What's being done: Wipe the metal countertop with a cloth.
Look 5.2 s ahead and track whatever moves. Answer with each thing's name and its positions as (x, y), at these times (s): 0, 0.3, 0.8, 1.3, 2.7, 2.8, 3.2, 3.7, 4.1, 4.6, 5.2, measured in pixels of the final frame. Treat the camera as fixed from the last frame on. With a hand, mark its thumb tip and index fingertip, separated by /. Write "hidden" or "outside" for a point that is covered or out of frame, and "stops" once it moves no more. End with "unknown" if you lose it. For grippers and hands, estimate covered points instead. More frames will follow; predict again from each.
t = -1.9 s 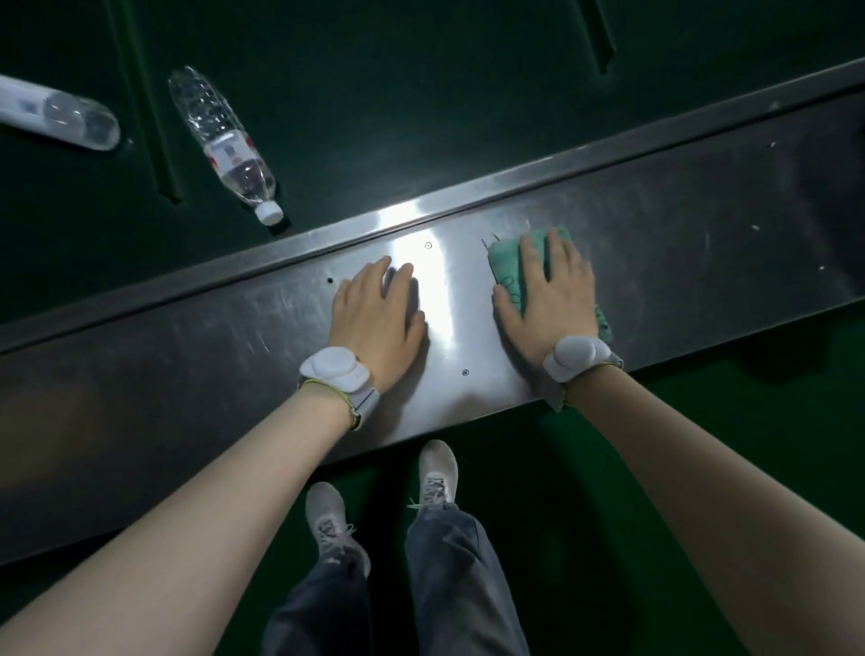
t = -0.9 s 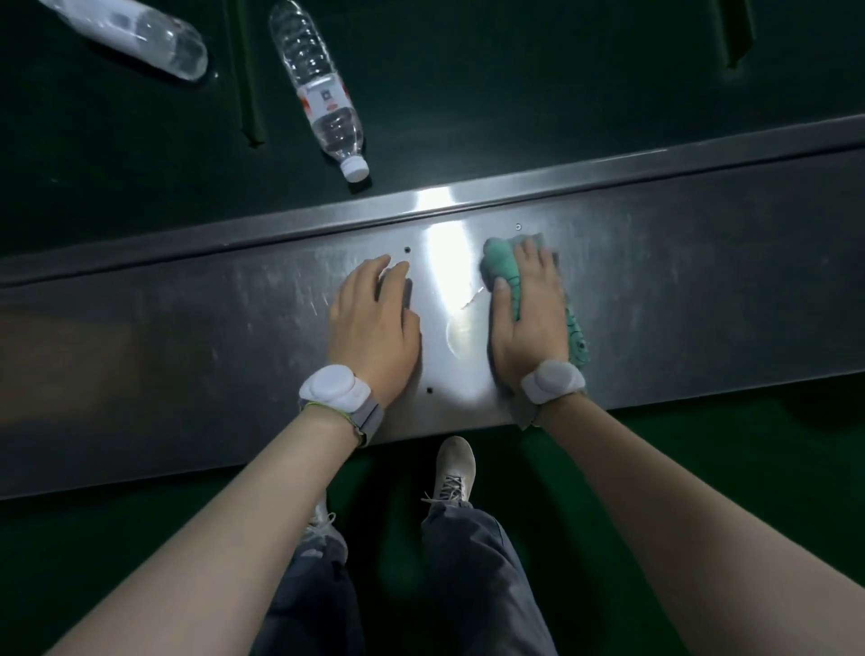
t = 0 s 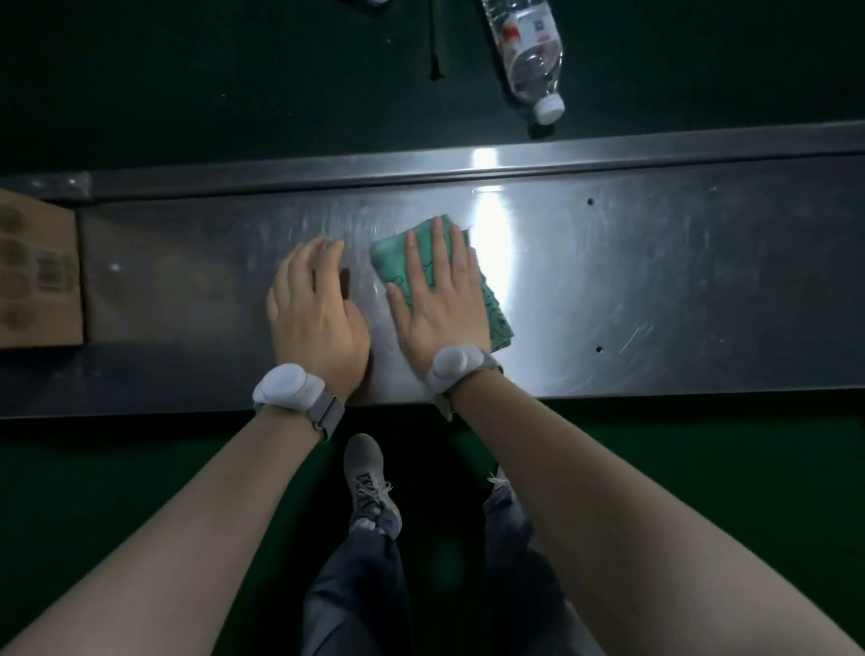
green cleaning cloth: (441, 287) (552, 281) (535, 280) (269, 281) (145, 305) (145, 316) (277, 325) (401, 321) (263, 346) (524, 334) (692, 312)
left hand: (332, 303)/(328, 248) (351, 301)/(348, 243) (317, 283)/(295, 228) (156, 309)/(119, 259) (38, 315)/outside (33, 308)/outside (158, 318)/(121, 272) (146, 348)/(114, 305) (164, 348)/(135, 307) (339, 317)/(315, 261) (477, 298)/(456, 242)
right hand: (395, 280)/(421, 229) (514, 264)/(555, 219) (508, 245)/(555, 213) (237, 252)/(262, 215) (103, 285)/(130, 240) (88, 324)/(103, 266) (244, 322)/(266, 268) (384, 293)/(425, 266) (218, 354)/(231, 299) (474, 334)/(511, 279) (671, 270)/(663, 250)

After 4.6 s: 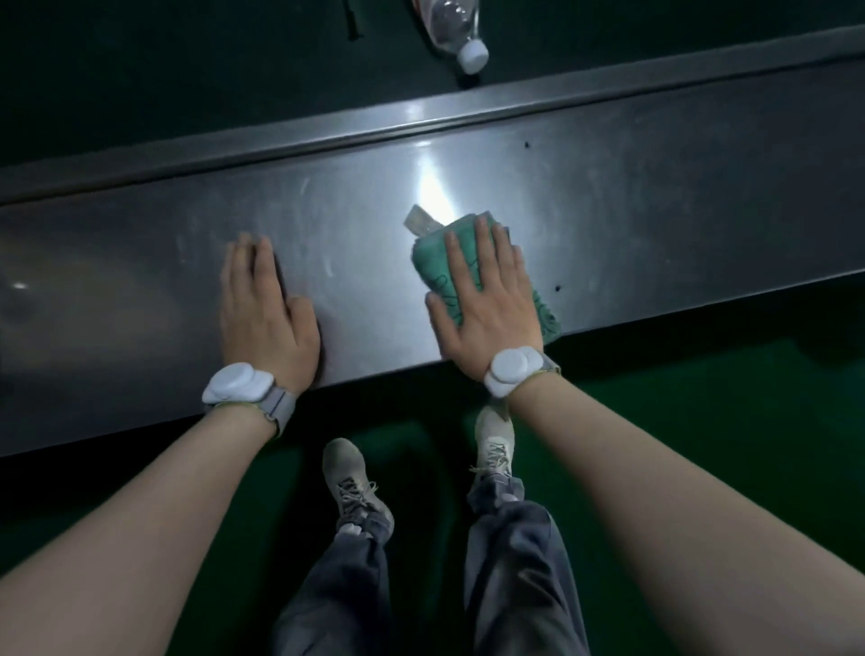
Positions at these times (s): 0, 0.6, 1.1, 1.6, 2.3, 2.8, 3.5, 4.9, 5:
green cleaning cloth: (482, 281) (630, 232) (586, 205) (834, 145) (722, 145) outside (703, 197) (564, 233) (613, 207)
left hand: (287, 293)/(251, 238) (430, 250)/(399, 198) (506, 223)/(474, 177) (609, 158)/(585, 114) (658, 148)/(636, 100) (734, 121)/(720, 70) (668, 160)/(636, 111) (383, 240)/(348, 197) (356, 235)/(322, 192)
right hand: (433, 292)/(461, 230) (612, 194)/(602, 176) (544, 202)/(566, 148) (821, 108)/(841, 84) (692, 130)/(707, 85) outside (680, 199)/(677, 148) (553, 209)/(553, 178) (613, 178)/(624, 156)

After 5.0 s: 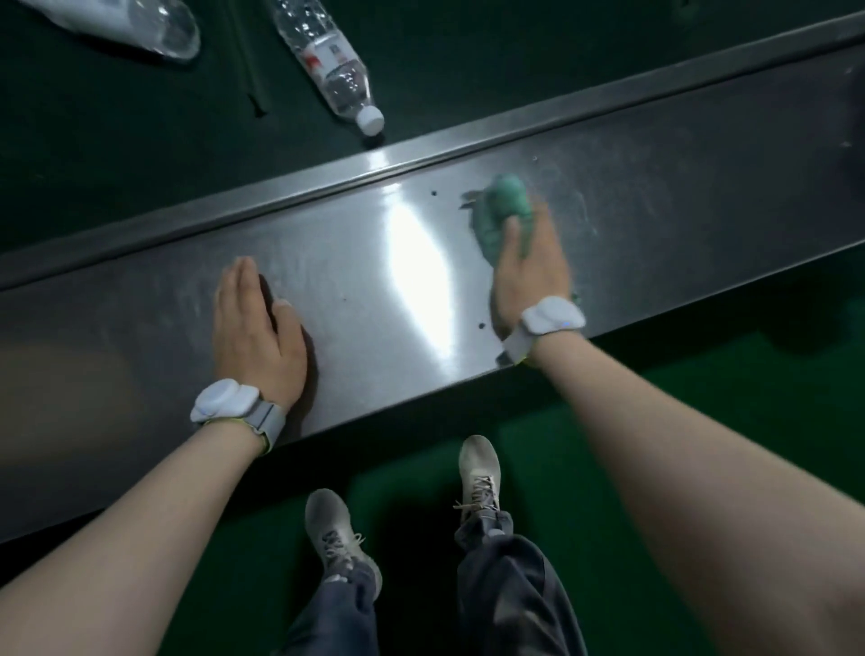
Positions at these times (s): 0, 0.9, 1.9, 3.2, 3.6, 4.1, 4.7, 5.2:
green cleaning cloth: (520, 243) (127, 377) outside (324, 292) (538, 199) (849, 113) (830, 146) (766, 203)
left hand: (271, 300)/(237, 262) (15, 381)/outside outside (187, 337)/(152, 304) (422, 251)/(391, 225) (665, 160)/(632, 131) (651, 165)/(614, 140) (669, 169)/(630, 140)
right hand: (512, 218)/(523, 195) (96, 413)/(94, 352) outside (289, 283)/(310, 231) (488, 201)/(500, 153) (800, 103)/(817, 71) (780, 125)/(803, 98) (705, 218)/(707, 176)

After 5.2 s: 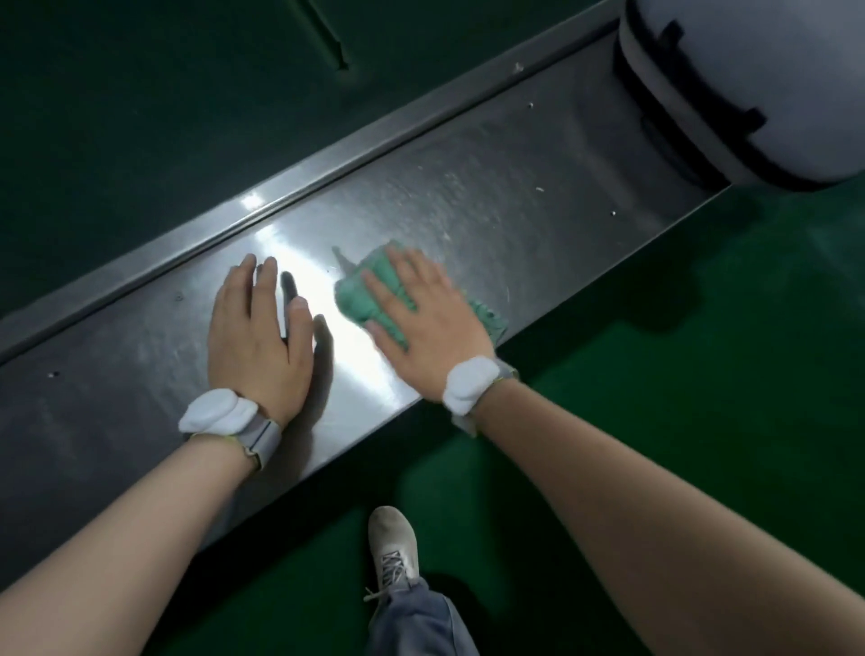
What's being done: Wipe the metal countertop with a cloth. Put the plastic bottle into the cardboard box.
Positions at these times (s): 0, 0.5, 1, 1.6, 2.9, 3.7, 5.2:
green cleaning cloth: (412, 304) (531, 251) (354, 299) (355, 308) (154, 321) (154, 321) hidden
left hand: (289, 296)/(258, 261) (277, 317)/(246, 285) (233, 312)/(194, 277) (61, 373)/(32, 336) outside outside unknown
right hand: (372, 324)/(373, 271) (494, 221)/(532, 189) (315, 313)/(320, 254) (315, 297)/(343, 243) outside outside unknown

